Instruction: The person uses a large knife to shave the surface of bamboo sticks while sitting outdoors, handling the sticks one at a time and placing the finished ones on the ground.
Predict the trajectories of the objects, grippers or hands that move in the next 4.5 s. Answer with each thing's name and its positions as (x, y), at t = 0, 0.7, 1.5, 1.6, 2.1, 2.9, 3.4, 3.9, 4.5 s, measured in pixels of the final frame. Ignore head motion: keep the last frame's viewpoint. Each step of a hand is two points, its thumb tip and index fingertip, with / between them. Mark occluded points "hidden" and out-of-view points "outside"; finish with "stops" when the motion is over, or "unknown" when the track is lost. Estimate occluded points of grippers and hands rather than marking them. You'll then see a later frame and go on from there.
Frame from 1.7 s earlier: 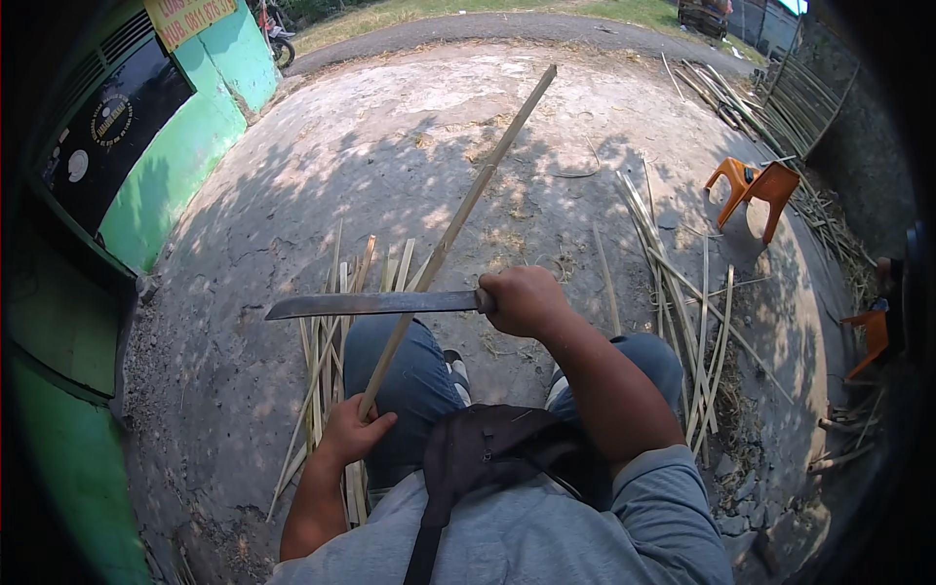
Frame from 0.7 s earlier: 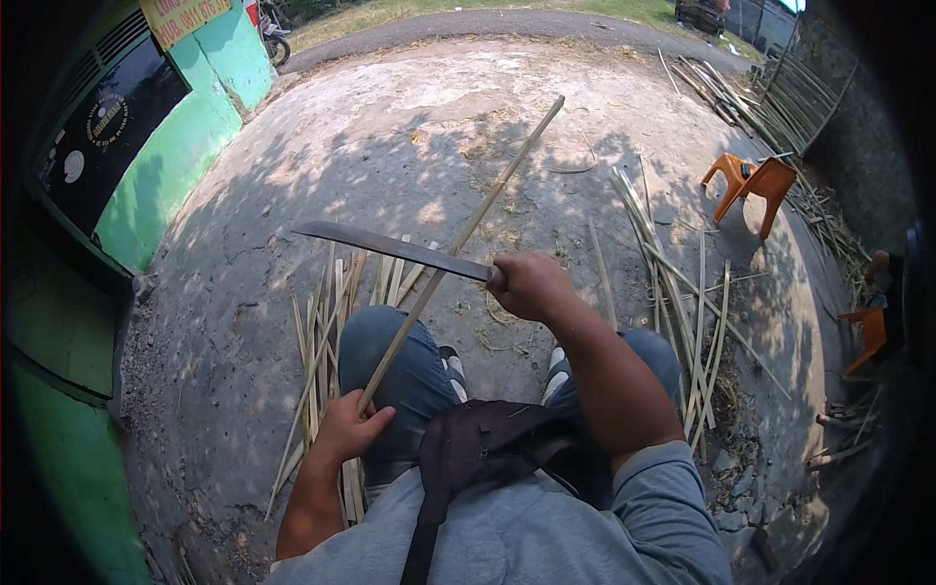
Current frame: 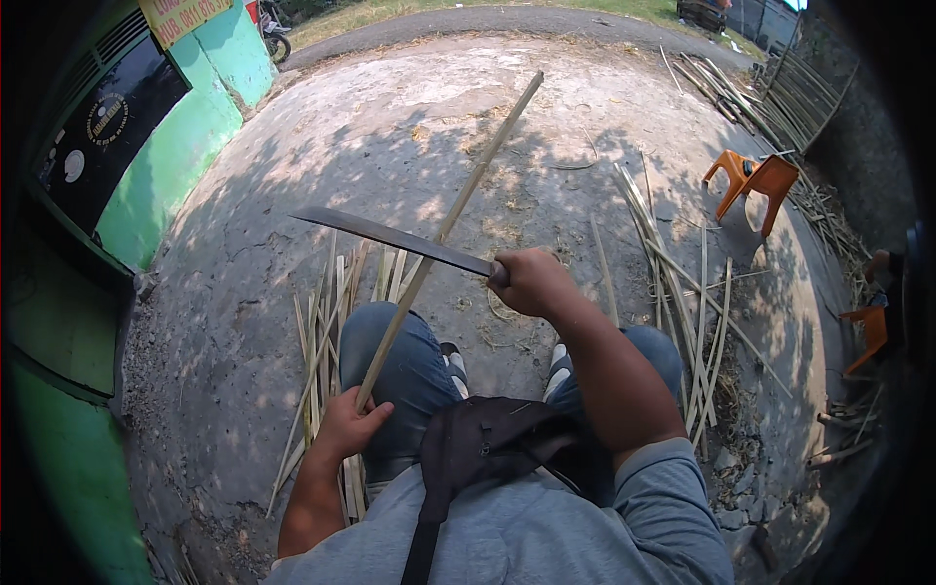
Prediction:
large machete knife: (415, 244) (406, 281) (402, 279) (402, 280) (400, 280) (398, 278) (394, 287) (398, 270) (406, 259)

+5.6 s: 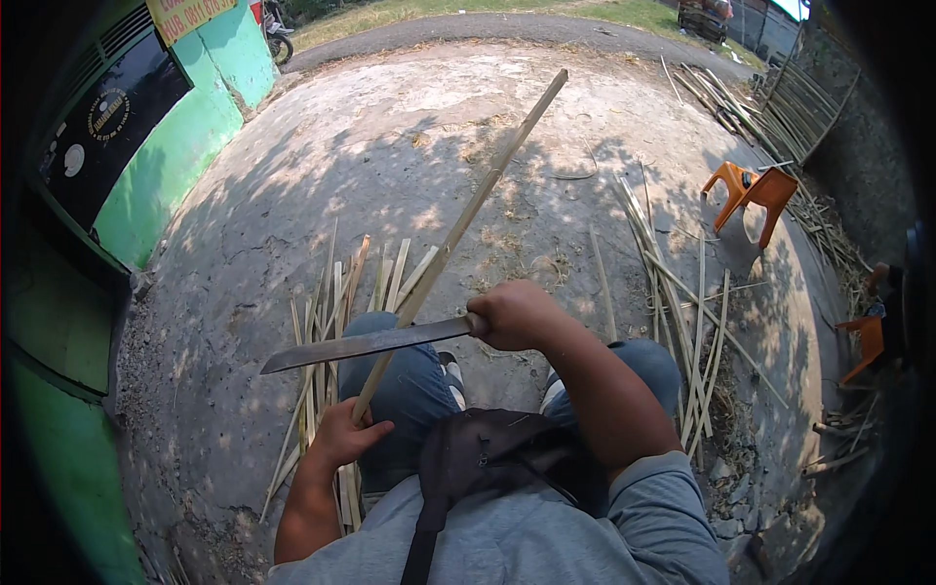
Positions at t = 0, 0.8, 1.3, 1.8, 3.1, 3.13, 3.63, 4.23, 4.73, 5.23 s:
large machete knife: (392, 339) (408, 278) (394, 338) (401, 297) (389, 309) (391, 307) (396, 275) (404, 249) (439, 214) (413, 277)
long bamboo strip: (450, 240) (447, 250) (457, 246) (442, 244) (433, 226) (432, 226) (434, 220) (433, 217) (432, 224) (443, 214)
right hand: (482, 320)/(489, 315) (504, 296)/(512, 295) (491, 317)/(495, 315) (497, 301)/(504, 295) (490, 293)/(497, 289) (492, 290)/(499, 287) (495, 285)/(502, 283) (498, 281)/(502, 279) (520, 263)/(526, 264) (511, 276)/(520, 276)

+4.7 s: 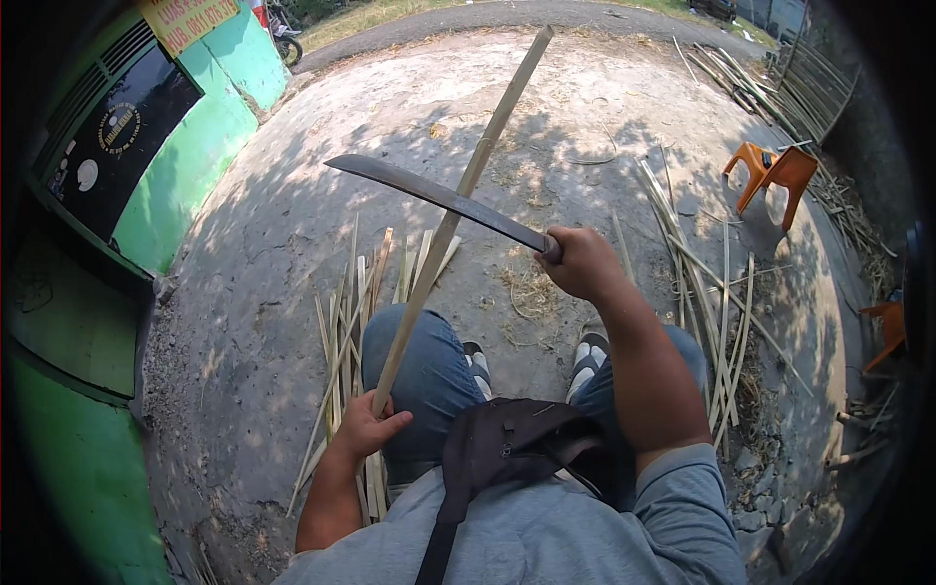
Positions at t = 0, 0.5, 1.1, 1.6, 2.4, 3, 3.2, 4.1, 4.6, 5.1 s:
large machete knife: (459, 203) (436, 267) (414, 312) (435, 231) (434, 231) (476, 186) (447, 213) (426, 280) (463, 219) (426, 280)
long bamboo strip: (453, 214) (464, 203) (461, 207) (458, 211) (459, 210) (465, 215) (455, 211) (465, 233) (472, 247) (477, 229)
right hand: (544, 250)/(550, 250) (535, 263)/(544, 263) (513, 293)/(519, 289) (530, 263)/(535, 262) (530, 262)/(536, 260) (553, 242)/(557, 241) (531, 258)/(536, 255) (519, 275)/(522, 274) (537, 258)/(540, 256) (521, 274)/(525, 274)

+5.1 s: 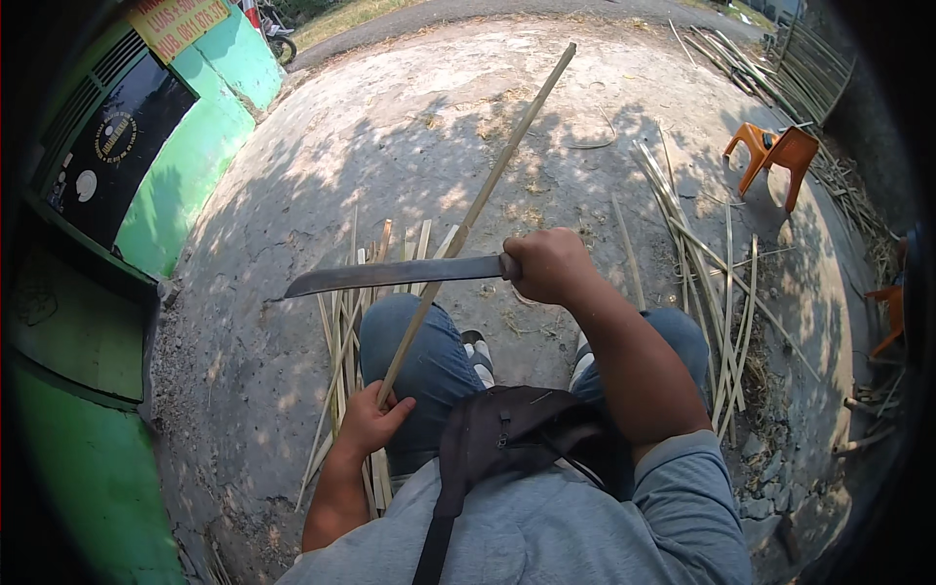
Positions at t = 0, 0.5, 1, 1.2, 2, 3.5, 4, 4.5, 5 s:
large machete knife: (420, 271) (415, 242) (431, 229) (418, 227) (436, 259) (436, 202) (407, 272) (401, 269) (427, 208)
long bamboo strip: (469, 218) (453, 212) (449, 211) (440, 205) (446, 211) (438, 214) (427, 195) (431, 203) (437, 209)
right hand: (514, 261)/(518, 260) (512, 263)/(516, 260) (526, 252)/(530, 251) (515, 252)/(522, 253) (526, 252)/(529, 243) (502, 247)/(523, 230) (491, 275)/(505, 249) (484, 280)/(501, 255) (506, 244)/(524, 225)

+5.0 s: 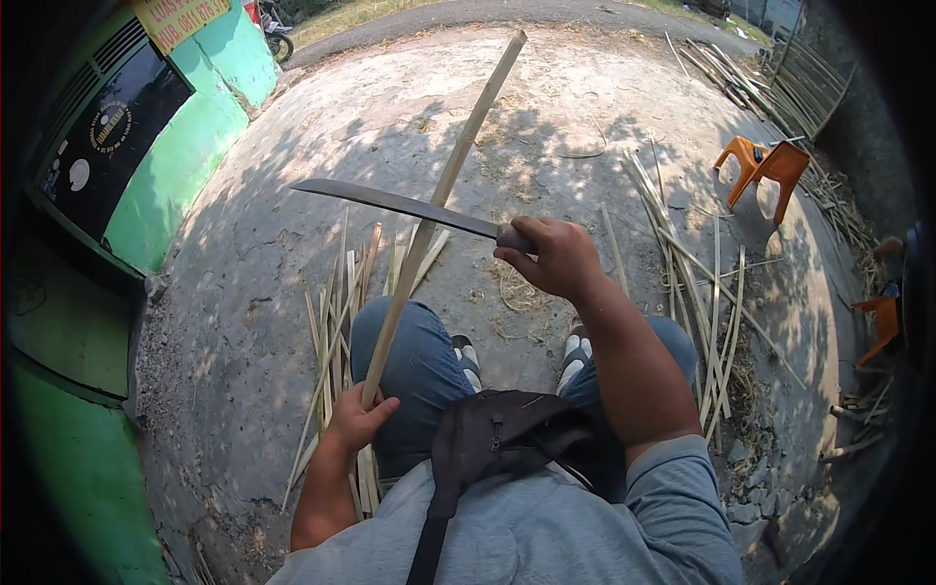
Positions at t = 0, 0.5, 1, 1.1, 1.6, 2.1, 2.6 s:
large machete knife: (424, 211) (403, 271) (396, 279) (393, 289) (406, 243) (422, 226) (410, 255)
right hand: (501, 249)/(520, 231) (485, 284)/(500, 258) (477, 289)/(491, 263) (474, 297)/(486, 269) (486, 273)/(502, 250) (500, 262)/(513, 235) (490, 276)/(499, 249)

